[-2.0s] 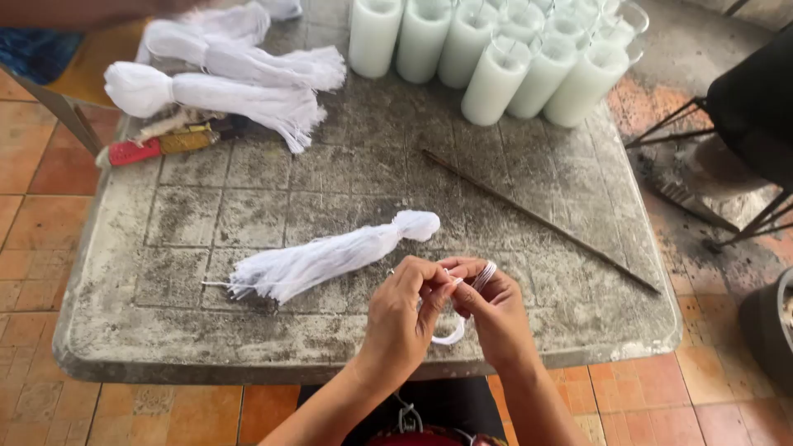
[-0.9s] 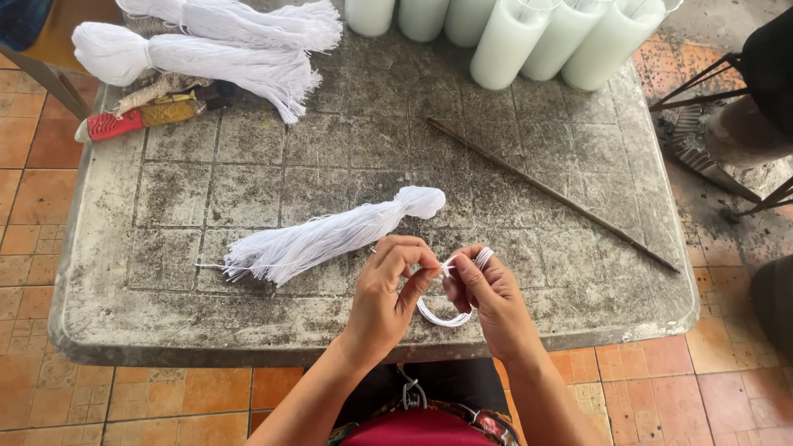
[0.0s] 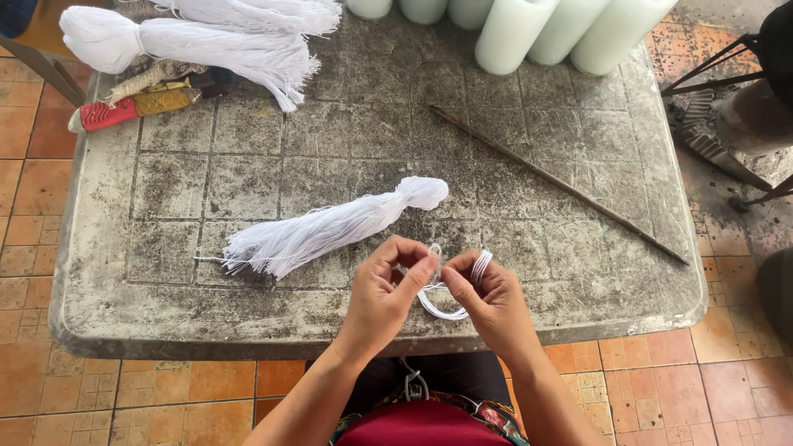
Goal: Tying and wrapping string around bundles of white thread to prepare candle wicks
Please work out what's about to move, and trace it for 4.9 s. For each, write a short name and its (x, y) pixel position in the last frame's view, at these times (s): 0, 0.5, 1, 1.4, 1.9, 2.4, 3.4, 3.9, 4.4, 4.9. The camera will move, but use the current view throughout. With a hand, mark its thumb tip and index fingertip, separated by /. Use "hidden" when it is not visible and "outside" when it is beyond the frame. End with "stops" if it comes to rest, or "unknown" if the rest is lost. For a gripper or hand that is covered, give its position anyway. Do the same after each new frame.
small bunch of knotted white wick strings: (451, 304) (451, 304) (459, 303) (478, 297) (463, 305) (475, 302) (489, 250) (509, 211) (520, 246) (521, 245)
left hand: (433, 263)/(434, 260) (404, 257)/(405, 260) (421, 259)/(420, 263) (453, 296)/(449, 297) (456, 246)/(458, 230) (485, 277)/(474, 272) (411, 251)/(425, 260) (402, 217)/(406, 196) (399, 216)/(405, 204) (401, 217)/(407, 206)
right hand: (446, 273)/(443, 281) (450, 281)/(446, 279) (448, 280)/(444, 278) (490, 257)/(448, 252) (448, 266)/(461, 275) (485, 243)/(472, 245) (616, 206)/(598, 194) (464, 227)/(470, 210) (451, 211)/(456, 207) (453, 206)/(458, 207)

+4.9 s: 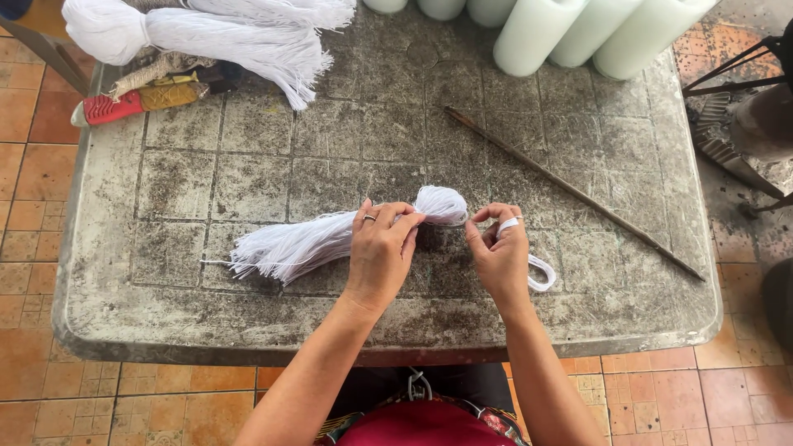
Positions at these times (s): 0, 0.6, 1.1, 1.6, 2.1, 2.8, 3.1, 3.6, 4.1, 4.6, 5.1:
small bunch of knotted white wick strings: (540, 266) (535, 266) (525, 376) (548, 297) (518, 297) (517, 310) (520, 314) (525, 316) (530, 320) (529, 314) (524, 309)
left hand: (414, 230)/(421, 219) (415, 232)/(422, 221) (399, 213)/(403, 205) (438, 288)/(460, 269) (415, 271)/(423, 252) (450, 294)/(451, 296) (458, 313)/(456, 303) (456, 313)/(455, 314) (457, 317)/(458, 317) (458, 329)/(461, 333) (460, 317)/(454, 297)
right hand: (469, 221)/(475, 222) (451, 232)/(457, 235) (564, 444)/outside (562, 250)/(565, 250) (430, 297)/(428, 298) (458, 292)/(436, 286) (455, 288)/(445, 282) (461, 283)/(444, 274) (456, 290)/(448, 283) (469, 285)/(456, 277) (465, 288)/(456, 295)

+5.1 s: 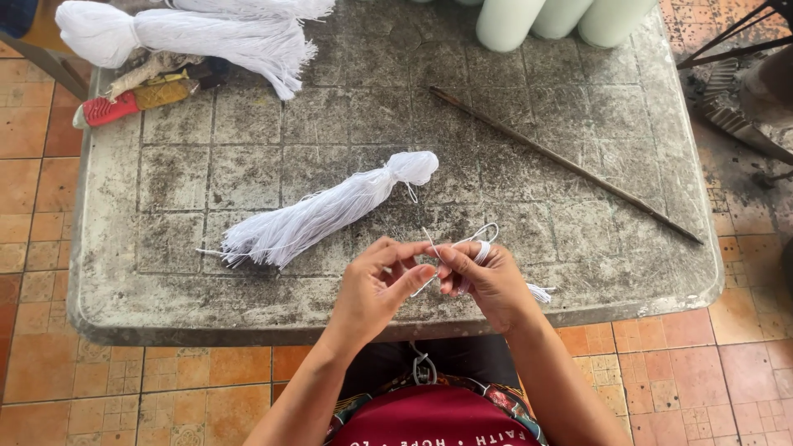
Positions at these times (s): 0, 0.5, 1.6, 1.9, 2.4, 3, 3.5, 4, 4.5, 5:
small bunch of knotted white wick strings: (498, 263) (493, 273) (491, 260) (490, 255) (541, 236) (470, 261) (439, 300) (447, 293) (456, 292) (454, 294)
left hand: (432, 270)/(429, 254) (429, 261)/(430, 250) (429, 267)/(425, 262) (427, 269)/(424, 264) (365, 257)/(370, 257) (393, 257)/(387, 256) (392, 314)/(393, 306) (421, 290)/(424, 287) (429, 244)/(428, 249) (437, 261)/(435, 253)
right hand: (444, 250)/(436, 258) (418, 279)/(412, 290) (434, 257)/(427, 253) (432, 260)/(424, 255) (559, 175)/(566, 181) (396, 261)/(392, 248) (388, 327)/(382, 315) (435, 261)/(437, 260) stops

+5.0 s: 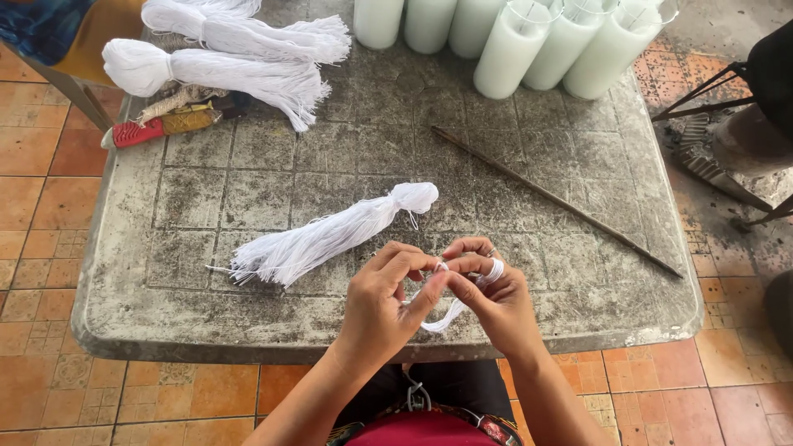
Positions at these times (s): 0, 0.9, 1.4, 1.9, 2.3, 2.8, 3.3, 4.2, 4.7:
small bunch of knotted white wick strings: (456, 307) (445, 315) (451, 303) (453, 310) (477, 290) (473, 266) (488, 270) (486, 273) (492, 260)
left hand: (442, 275)/(441, 268) (410, 253)/(421, 263) (443, 292)/(437, 288) (466, 284)/(460, 262) (460, 298)/(449, 293) (412, 250)/(418, 291) (387, 210)/(392, 206) (391, 255)/(410, 240) (343, 248)/(348, 245)
right hand: (442, 276)/(440, 272) (446, 279)/(442, 280) (460, 278)/(438, 281) (460, 302)/(471, 317) (513, 258)/(469, 237) (597, 230)/(572, 202) (398, 230)/(412, 217) (486, 232)/(486, 216) (409, 271)/(413, 252)

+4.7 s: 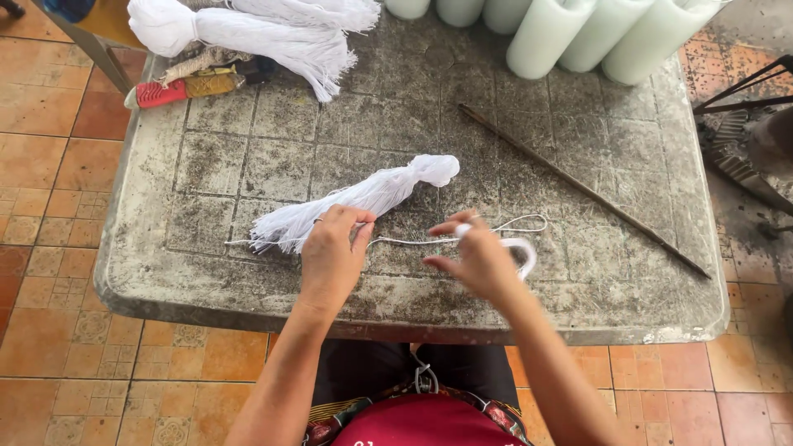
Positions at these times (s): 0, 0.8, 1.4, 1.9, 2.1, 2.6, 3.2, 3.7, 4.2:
small bunch of knotted white wick strings: (520, 248) (497, 243) (496, 243) (481, 251) (543, 254) (492, 246) (480, 296) (509, 274) (478, 295)
left hand: (368, 224)/(373, 221) (364, 235)/(356, 240) (354, 271)/(339, 271) (420, 254)/(430, 229) (404, 238)/(418, 240) (447, 252)/(448, 249) (461, 268)/(464, 258) (494, 294)/(484, 287) (477, 254)/(479, 250)
right hand: (433, 252)/(438, 233) (400, 239)/(408, 238) (407, 238)/(414, 237) (424, 252)/(425, 247) (571, 190)/(574, 194) (443, 257)/(444, 248) (481, 278)/(481, 270) (489, 243)/(492, 244) (486, 246)/(483, 253)

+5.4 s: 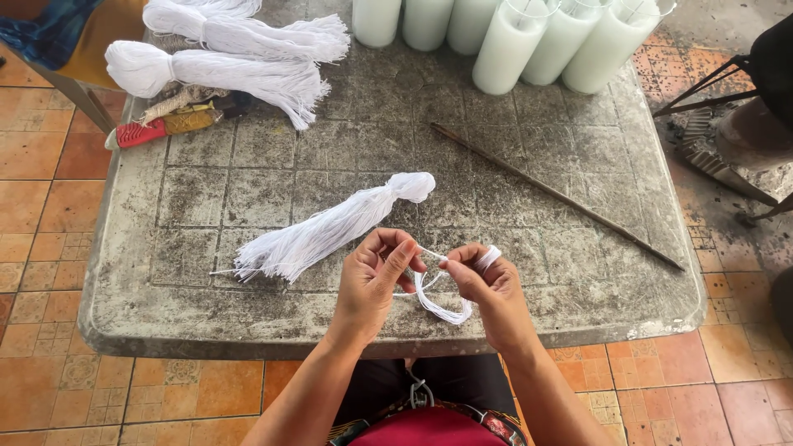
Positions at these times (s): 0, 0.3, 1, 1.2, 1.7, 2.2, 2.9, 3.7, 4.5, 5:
small bunch of knotted white wick strings: (451, 301) (455, 302) (457, 296) (462, 297) (452, 287) (447, 280) (461, 268) (462, 269) (491, 225) (498, 222)
left hand: (413, 243)/(416, 251) (422, 248)/(421, 254) (443, 258)/(438, 249) (446, 254)/(443, 255) (431, 254)/(437, 252) (425, 247)/(434, 245) (455, 272)/(447, 272) (429, 285)/(420, 283) (392, 211)/(401, 197) (395, 216)/(400, 218)
right hand: (454, 261)/(450, 261) (443, 261)/(440, 256) (448, 259)/(442, 252) (455, 257)/(451, 232) (440, 250)/(435, 244) (438, 274)/(449, 279) (503, 231)/(470, 227) (524, 220)/(487, 202) (483, 199)/(475, 199) (435, 217)/(441, 213)

